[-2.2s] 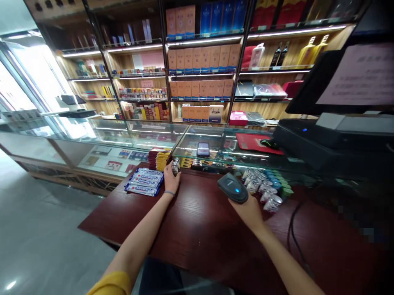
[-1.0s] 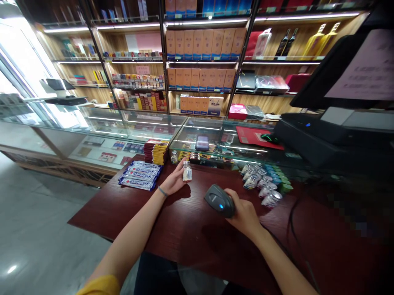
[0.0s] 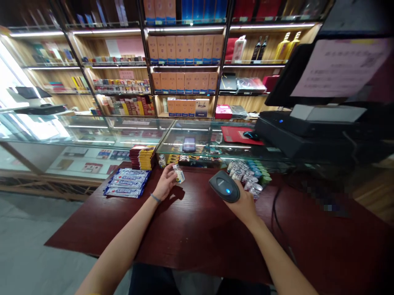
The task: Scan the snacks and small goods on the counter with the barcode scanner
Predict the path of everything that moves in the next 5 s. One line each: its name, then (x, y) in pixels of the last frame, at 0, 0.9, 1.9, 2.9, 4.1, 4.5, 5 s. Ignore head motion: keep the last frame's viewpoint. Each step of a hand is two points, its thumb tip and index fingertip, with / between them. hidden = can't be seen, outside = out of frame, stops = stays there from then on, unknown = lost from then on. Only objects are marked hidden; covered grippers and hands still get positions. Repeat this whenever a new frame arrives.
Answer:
black handheld barcode scanner: (225, 187) (270, 175) (265, 174) (212, 169) (201, 191) (205, 186) (253, 162)
small silver-capped candy bottle: (179, 174) (241, 184) (245, 186) hidden hidden hidden hidden
small silver-capped candy bottle: (162, 161) (162, 161) (162, 161) (162, 163) (172, 174) (172, 174) (203, 178)
left hand: (177, 174)/(175, 164) (237, 190)/(236, 179) (227, 185)/(221, 171) (168, 167)/(159, 156) (169, 169)/(170, 163) (169, 170)/(171, 163) (203, 179)/(197, 171)
right hand: (225, 194)/(227, 184) (261, 181)/(270, 173) (255, 180)/(264, 171) (210, 177)/(213, 171) (208, 199)/(204, 188) (209, 194)/(208, 183) (243, 171)/(247, 162)

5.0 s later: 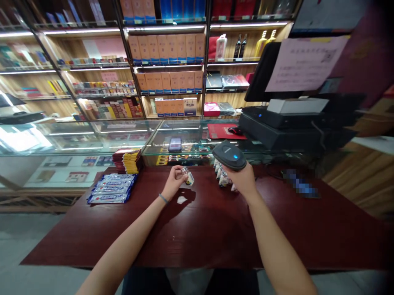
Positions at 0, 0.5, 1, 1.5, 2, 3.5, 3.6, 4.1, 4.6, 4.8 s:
black handheld barcode scanner: (230, 156) (258, 148) (251, 149) (215, 153) (179, 169) (176, 173) (174, 177) (178, 172) (217, 145) (232, 141)
small silver-capped candy bottle: (187, 176) (224, 183) (226, 185) (226, 187) stops
yellow and maroon snack packet: hidden hidden hidden hidden (121, 156) (149, 170) (150, 170) (150, 169) (182, 174) (194, 173)
left hand: (187, 177)/(182, 169) (227, 190)/(222, 179) (232, 192)/(225, 178) (179, 174)/(176, 167) (125, 166)/(122, 158) (153, 172)/(151, 171) (153, 172)/(151, 170) (154, 171)/(151, 169) (179, 179)/(184, 173) (192, 177)/(197, 174)
right hand: (222, 165)/(225, 157) (246, 155)/(250, 160) (241, 157)/(244, 154) (208, 163)/(212, 157) (178, 178)/(180, 169) (178, 183)/(178, 172) (178, 185)/(177, 174) (181, 181)/(180, 172) (212, 155)/(215, 153) (225, 151)/(229, 152)

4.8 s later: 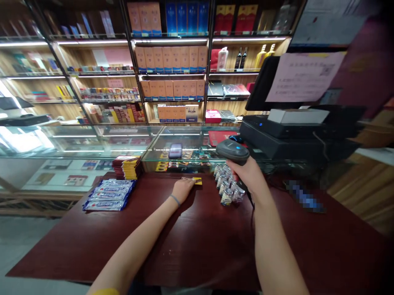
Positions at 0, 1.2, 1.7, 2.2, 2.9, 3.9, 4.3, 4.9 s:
black handheld barcode scanner: (233, 151) (221, 153) (177, 174) (176, 176) (178, 176) (196, 162) (230, 150) (249, 147)
yellow and maroon snack packet: (194, 181) (204, 175) (204, 175) (204, 175) (204, 175) (204, 175) (204, 175) hidden
yellow and maroon snack packet: hidden (128, 159) (127, 161) (128, 162) (151, 176) (161, 170) (191, 173) (207, 174)
left hand: (192, 185)/(196, 182) (171, 169)/(174, 163) (129, 166)/(133, 157) (128, 167)/(134, 160) (152, 179)/(151, 175) (163, 175)/(163, 171) (187, 179)/(191, 174) (204, 180)/(209, 177)
right hand: (225, 161)/(230, 162) (212, 163)/(218, 171) (173, 184)/(177, 181) (173, 186)/(175, 181) (177, 186)/(180, 177) (193, 173)/(196, 165) (222, 160)/(228, 163) (238, 157)/(244, 163)

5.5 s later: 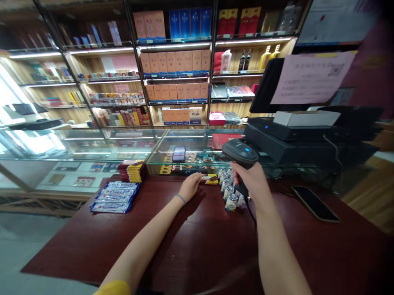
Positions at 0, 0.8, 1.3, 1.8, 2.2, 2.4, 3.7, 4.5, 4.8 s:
black handheld barcode scanner: (240, 152) hidden hidden (180, 179) (174, 188) (175, 186) (250, 152) (246, 152) (227, 154)
yellow and maroon snack packet: (135, 165) (128, 166) (126, 168) (144, 178) (144, 180) (144, 180) (209, 176) (210, 175) (206, 176)
left hand: (199, 180)/(205, 175) (135, 172)/(138, 162) (133, 171)/(138, 166) (149, 179)/(148, 176) (150, 183)/(149, 178) (151, 182)/(146, 179) (206, 183)/(208, 182) (209, 182)/(213, 177) (187, 171)/(189, 166)

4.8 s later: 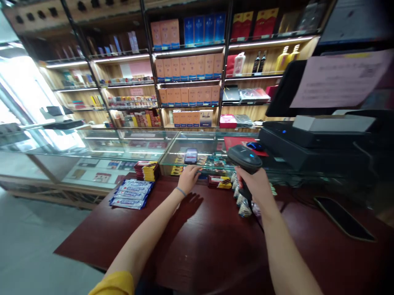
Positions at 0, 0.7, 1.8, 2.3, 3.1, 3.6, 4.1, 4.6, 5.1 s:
black handheld barcode scanner: (244, 158) (190, 179) (193, 180) (189, 186) (227, 164) (273, 157) (275, 157) (256, 156) (210, 168)
yellow and maroon snack packet: (150, 165) (147, 166) (168, 178) (164, 178) (183, 171) (222, 178) (225, 178) (221, 178) (221, 178)
left hand: (200, 173)/(202, 168) (148, 174)/(151, 164) (168, 180)/(165, 178) (165, 181)/(161, 178) (186, 175)/(185, 171) (224, 183)/(226, 181) (229, 188)/(230, 183) (205, 174)/(205, 169) (157, 172)/(159, 165)
right hand: (234, 166)/(239, 174) (185, 189)/(190, 190) (191, 190)/(193, 182) (190, 198)/(190, 187) (221, 173)/(225, 170) (260, 166)/(267, 173) (263, 166)/(268, 172) (243, 165)/(249, 173) (202, 177)/(207, 182)

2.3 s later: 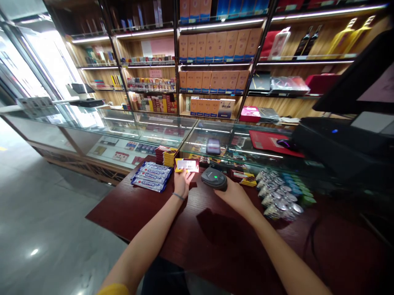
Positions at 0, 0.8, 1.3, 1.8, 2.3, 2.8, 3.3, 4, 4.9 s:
black handheld barcode scanner: (214, 178) (271, 160) (345, 160) (349, 160) (321, 156) (248, 161) (216, 174) (222, 171) (227, 168)
yellow and maroon snack packet: (187, 166) (206, 161) (250, 175) (252, 175) (247, 174) stops
yellow and maroon snack packet: hidden hidden hidden hidden (177, 151) (175, 152) (170, 151) (188, 159) (192, 162)
left hand: (187, 168)/(182, 164) (210, 165)/(209, 162) (253, 180)/(255, 178) (256, 186)/(259, 181) (234, 168)/(235, 162) (179, 158)/(182, 151) (168, 159)/(173, 151) (186, 162)/(183, 160) (190, 167)/(186, 164)
right hand: (215, 190)/(215, 178) (263, 169)/(265, 167) (322, 169)/(330, 179) (327, 169)/(331, 177) (299, 164)/(305, 175) (238, 170)/(242, 176) (212, 185)/(214, 172) (217, 180)/(220, 170) (226, 179)/(228, 168)

